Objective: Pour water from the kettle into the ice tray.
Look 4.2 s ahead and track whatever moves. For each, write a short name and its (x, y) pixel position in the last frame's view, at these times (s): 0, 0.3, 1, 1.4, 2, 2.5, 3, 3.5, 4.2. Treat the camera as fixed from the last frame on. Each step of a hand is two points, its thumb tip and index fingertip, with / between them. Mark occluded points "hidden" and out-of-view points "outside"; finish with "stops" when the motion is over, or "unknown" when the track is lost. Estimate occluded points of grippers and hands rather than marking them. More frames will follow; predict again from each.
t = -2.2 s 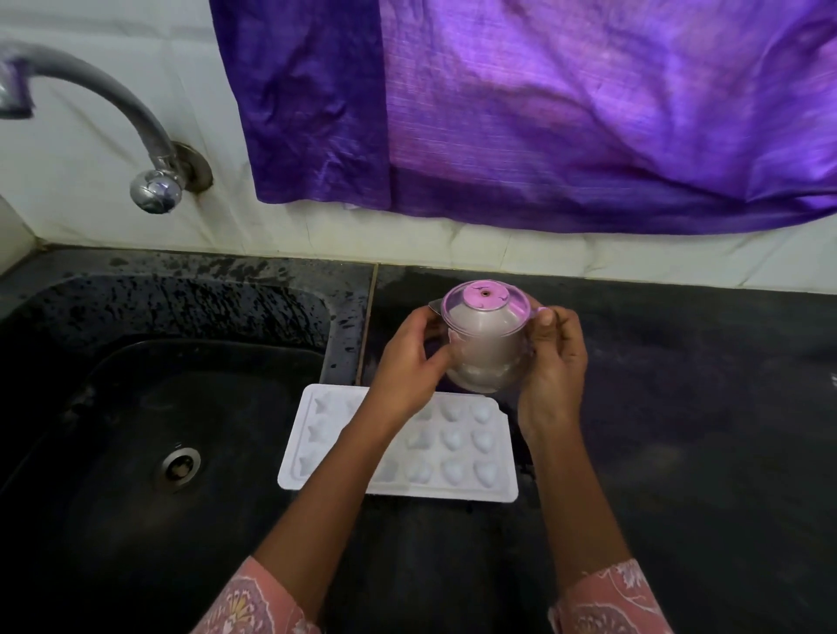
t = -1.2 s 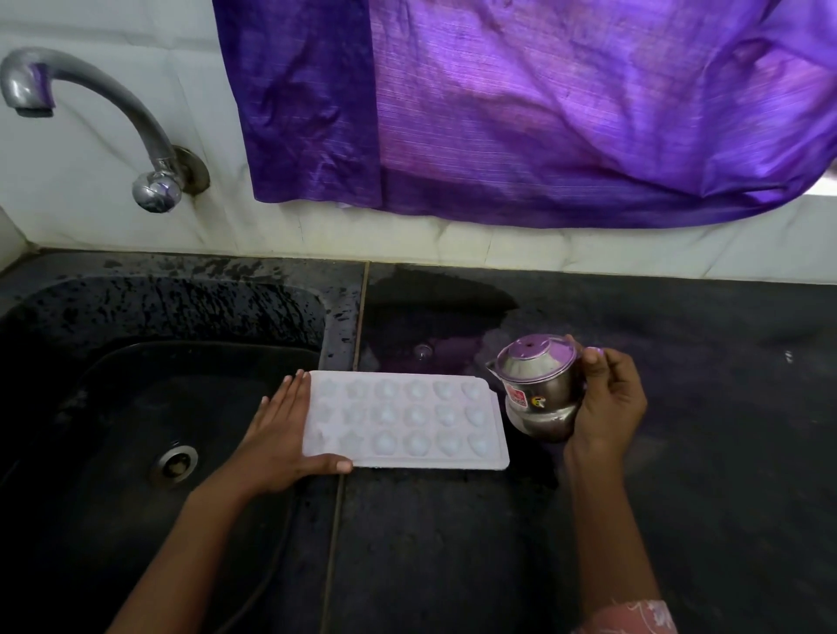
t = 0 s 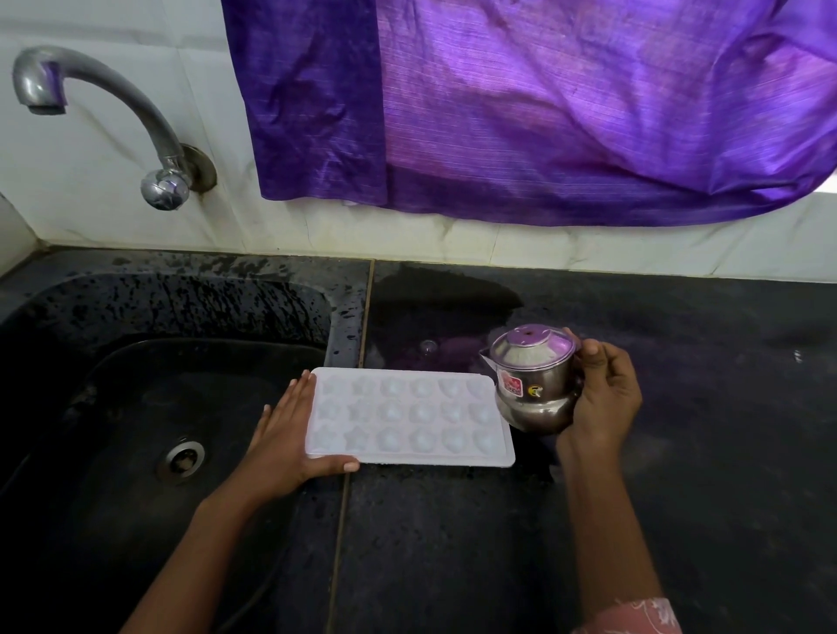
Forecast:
small steel kettle with lid: (534, 379) (520, 380) (517, 380) (511, 377) (486, 377) (484, 375) (479, 371) (453, 372) (448, 370)
right hand: (586, 340)/(585, 346) (560, 335)/(562, 341) (551, 333)/(558, 337) (555, 335)/(556, 340) (519, 329)/(525, 332) (514, 325)/(522, 328) (518, 326)/(521, 329) (479, 320)/(480, 319) (480, 320)/(483, 324)

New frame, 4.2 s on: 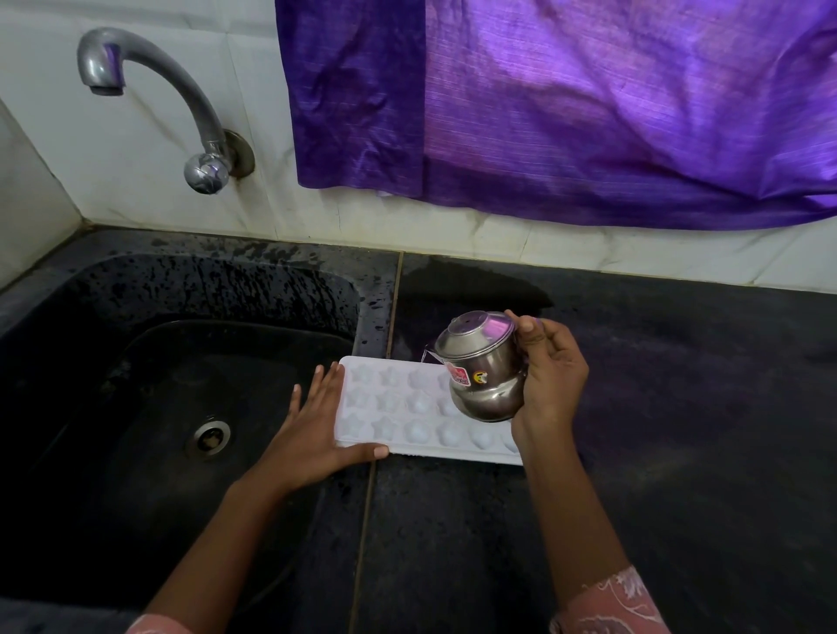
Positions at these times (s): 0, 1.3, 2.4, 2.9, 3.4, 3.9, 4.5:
small steel kettle with lid: (481, 366) (455, 357) (421, 352) (420, 352) (467, 359) (573, 408) (586, 419)
right hand: (516, 318)/(521, 321) (483, 306)/(487, 306) (439, 300)/(445, 301) (444, 301)/(447, 302) (506, 310)/(504, 311) (625, 361)/(625, 369) (627, 370)/(637, 378)

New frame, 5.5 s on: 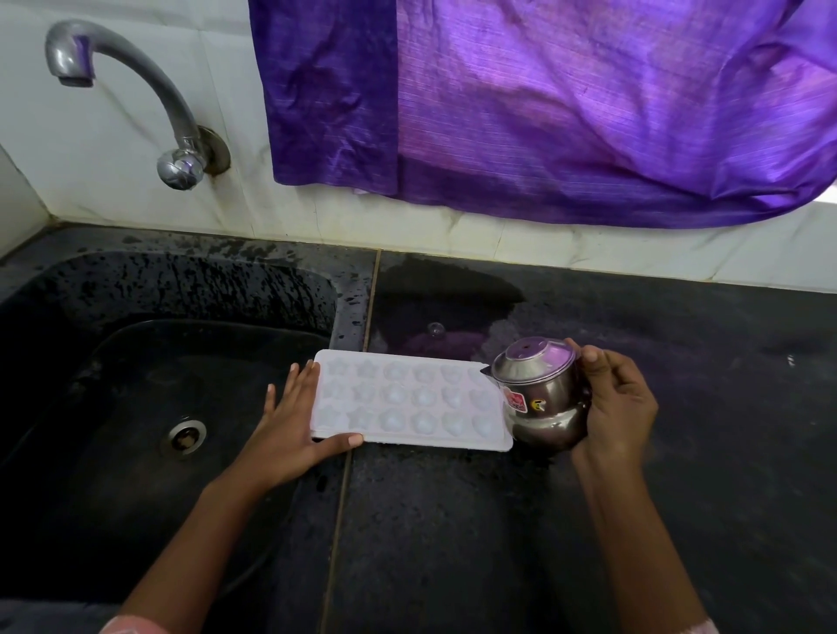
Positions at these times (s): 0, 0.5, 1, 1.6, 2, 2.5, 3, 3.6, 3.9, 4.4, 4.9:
small steel kettle with lid: (540, 393) (527, 394) (527, 391) (501, 382) (493, 384) (492, 382) (484, 380) (467, 378) (467, 375) (460, 376) (434, 374)
right hand: (585, 345)/(588, 349) (557, 343)/(566, 349) (570, 342)/(568, 347) (538, 334)/(541, 336) (520, 331)/(528, 336) (521, 329)/(529, 333) (521, 330)/(521, 333) (491, 326)/(497, 328) (488, 323)/(496, 326) (493, 325)/(495, 327) (459, 322)/(464, 325)

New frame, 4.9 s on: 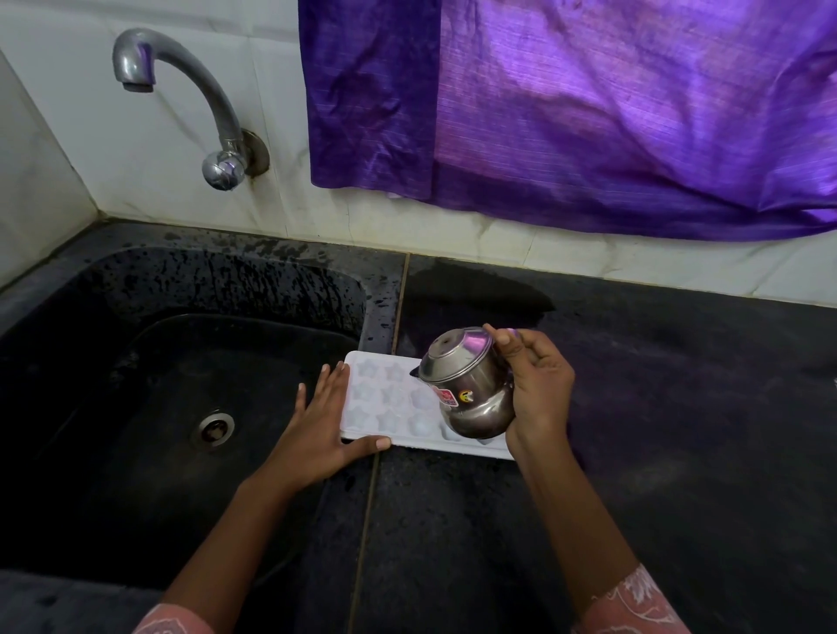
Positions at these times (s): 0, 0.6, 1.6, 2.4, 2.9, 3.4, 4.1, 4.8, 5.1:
small steel kettle with lid: (467, 382) (461, 379) (436, 374) (425, 369) (460, 371) (556, 421) (597, 446) (597, 444) (573, 435)
right hand: (494, 330)/(500, 334) (478, 328)/(486, 330) (457, 321)/(463, 322) (439, 318)/(446, 318) (495, 318)/(498, 319) (598, 373)/(595, 375) (632, 399)/(641, 397) (653, 401)/(644, 402) (620, 388)/(617, 386)

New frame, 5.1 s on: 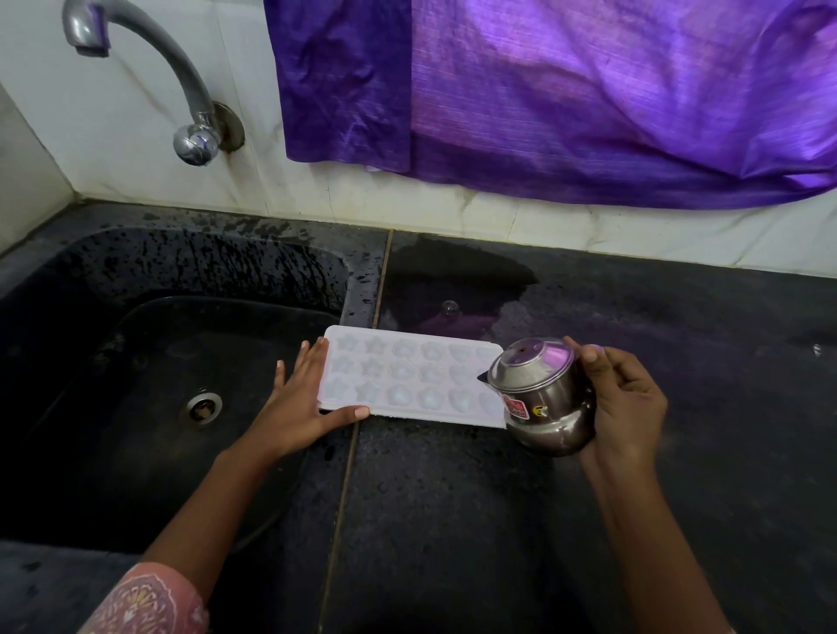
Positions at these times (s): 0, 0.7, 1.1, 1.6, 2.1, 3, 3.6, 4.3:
small steel kettle with lid: (541, 396) (531, 395) (530, 393) (503, 384) (501, 382) (486, 379) (472, 373) (469, 372)
right hand: (586, 348)/(585, 347) (557, 343)/(566, 344) (574, 345)/(572, 345) (532, 333)/(538, 333) (523, 331)/(533, 331) (517, 328)/(522, 327) (490, 319)/(498, 319) (493, 318)/(499, 318)

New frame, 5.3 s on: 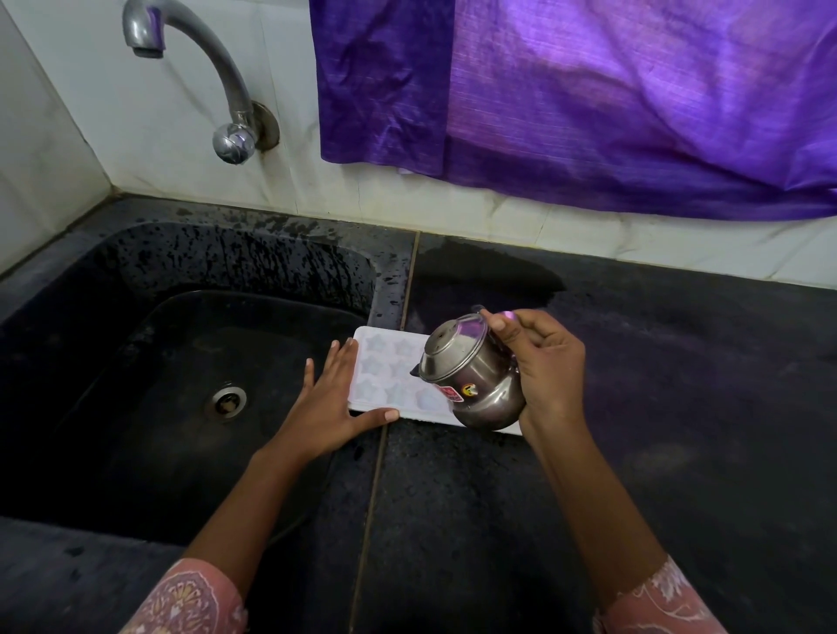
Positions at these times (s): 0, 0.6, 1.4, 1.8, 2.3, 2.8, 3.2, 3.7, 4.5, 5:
small steel kettle with lid: (472, 371) (469, 371) (439, 362) (437, 356) (435, 359) (445, 358) (458, 326) (466, 288) stops
left hand: (398, 412)/(355, 333) (399, 411)/(356, 333) (399, 410)/(356, 334) (398, 410)/(355, 334) (398, 410)/(355, 333) (412, 389)/(384, 318) (451, 339)/(445, 308) (461, 308)/(446, 269) (448, 306)/(440, 263) (452, 301)/(437, 262)
right hand: (489, 319)/(496, 316) (491, 318)/(498, 318) (452, 312)/(462, 309) (448, 306)/(457, 301) (462, 309)/(465, 308) (489, 316)/(486, 318) (513, 293)/(497, 291) (510, 273)/(515, 269) (502, 276)/(505, 269) (502, 277)/(508, 270)

